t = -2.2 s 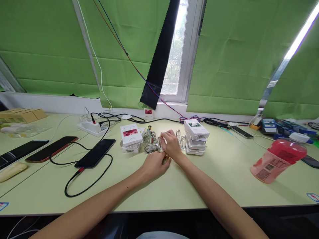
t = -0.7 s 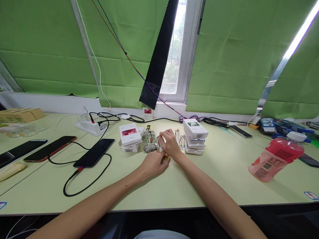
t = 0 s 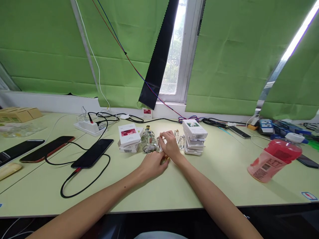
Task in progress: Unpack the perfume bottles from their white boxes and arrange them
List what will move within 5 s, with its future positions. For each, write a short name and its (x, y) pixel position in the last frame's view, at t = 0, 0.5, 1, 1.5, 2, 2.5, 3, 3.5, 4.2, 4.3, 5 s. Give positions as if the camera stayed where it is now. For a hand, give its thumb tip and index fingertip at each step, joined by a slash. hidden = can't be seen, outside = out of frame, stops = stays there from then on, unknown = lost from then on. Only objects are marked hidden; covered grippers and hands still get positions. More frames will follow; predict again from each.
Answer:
gold perfume cap: (165, 158) (165, 158) (165, 158) (165, 158) (166, 157) (164, 145) (160, 139) (161, 140) (161, 138) (163, 138) (165, 140)
left hand: (167, 159)/(164, 163) (167, 159)/(165, 163) (167, 159)/(165, 163) (167, 159)/(164, 163) (168, 159)/(164, 163) (164, 150)/(160, 153) (158, 147)/(160, 141) (160, 149)/(159, 138) (157, 142)/(157, 139) (156, 141)/(157, 140) (154, 140)/(161, 148)
right hand: (160, 137)/(159, 140) (160, 138)/(158, 138) (161, 138)/(158, 137) (160, 138)/(158, 136) (162, 135)/(161, 133) (170, 132)/(165, 137) (159, 142)/(160, 138) (160, 141)/(158, 138) (162, 139)/(159, 131) (162, 140)/(159, 134) (162, 140)/(159, 144)

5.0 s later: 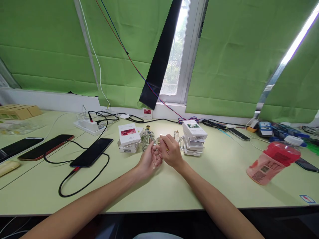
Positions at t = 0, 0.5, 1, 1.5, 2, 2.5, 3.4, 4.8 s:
gold perfume cap: (165, 141) (165, 142) (165, 135) (163, 134) (162, 132) (161, 134) stops
left hand: (154, 141)/(160, 149) (164, 147)/(158, 156) (169, 161)/(165, 170) (160, 162)/(165, 161) (160, 160)/(165, 158) (161, 160)/(166, 158) stops
right hand: (162, 140)/(159, 144) (160, 141)/(160, 142) (165, 134)/(162, 129) (164, 134)/(159, 127) (163, 135)/(159, 130) (162, 136)/(159, 133) (161, 138)/(158, 132) (161, 139)/(159, 133)

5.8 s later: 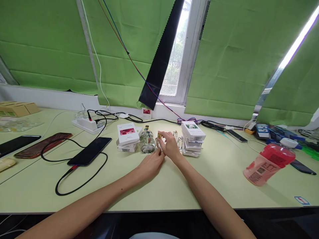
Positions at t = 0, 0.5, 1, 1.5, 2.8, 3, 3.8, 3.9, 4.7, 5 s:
right hand: (159, 139)/(156, 134) (159, 139)/(157, 133) (159, 139)/(156, 134) (159, 139)/(156, 134) (159, 140)/(159, 131) (160, 139)/(160, 131) (162, 138)/(163, 133) stops

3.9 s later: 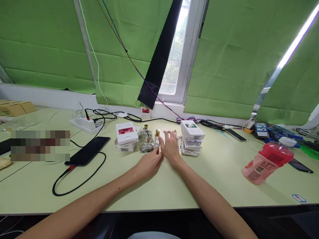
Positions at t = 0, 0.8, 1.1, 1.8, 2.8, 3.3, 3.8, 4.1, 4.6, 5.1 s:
right hand: (161, 137)/(163, 132) (160, 138)/(162, 133) (160, 138)/(162, 134) (160, 138)/(161, 135) (159, 138)/(161, 137) stops

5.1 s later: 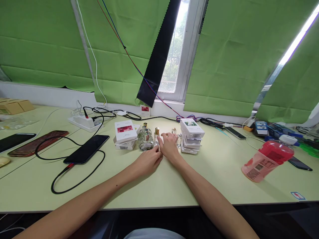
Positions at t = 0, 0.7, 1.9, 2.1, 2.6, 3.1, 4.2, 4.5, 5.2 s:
left hand: (161, 157)/(161, 160) (158, 157)/(159, 161) (159, 157)/(160, 159) (159, 157)/(160, 159) (158, 157)/(160, 159) (158, 157)/(160, 159) (165, 160)/(165, 162) (167, 162)/(169, 164) (167, 163)/(170, 164)
right hand: (158, 137)/(160, 137) (159, 136)/(161, 135) (160, 134)/(164, 128) (160, 134)/(164, 127) (162, 133)/(163, 128) (164, 130)/(162, 133) (165, 131)/(164, 139) (164, 131)/(164, 141) (161, 133)/(162, 144)

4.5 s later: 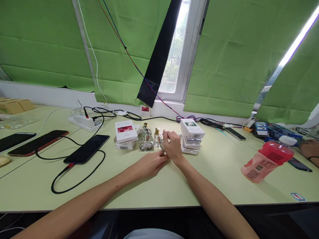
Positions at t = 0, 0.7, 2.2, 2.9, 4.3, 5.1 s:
small clear glass perfume bottle: (163, 145) (161, 145) (158, 146) stops
left hand: (167, 162)/(169, 164) (167, 163)/(170, 165) (164, 160)/(164, 163) stops
right hand: (164, 131)/(164, 142) (161, 134)/(162, 144) (162, 134)/(164, 144) (161, 135)/(160, 140) stops

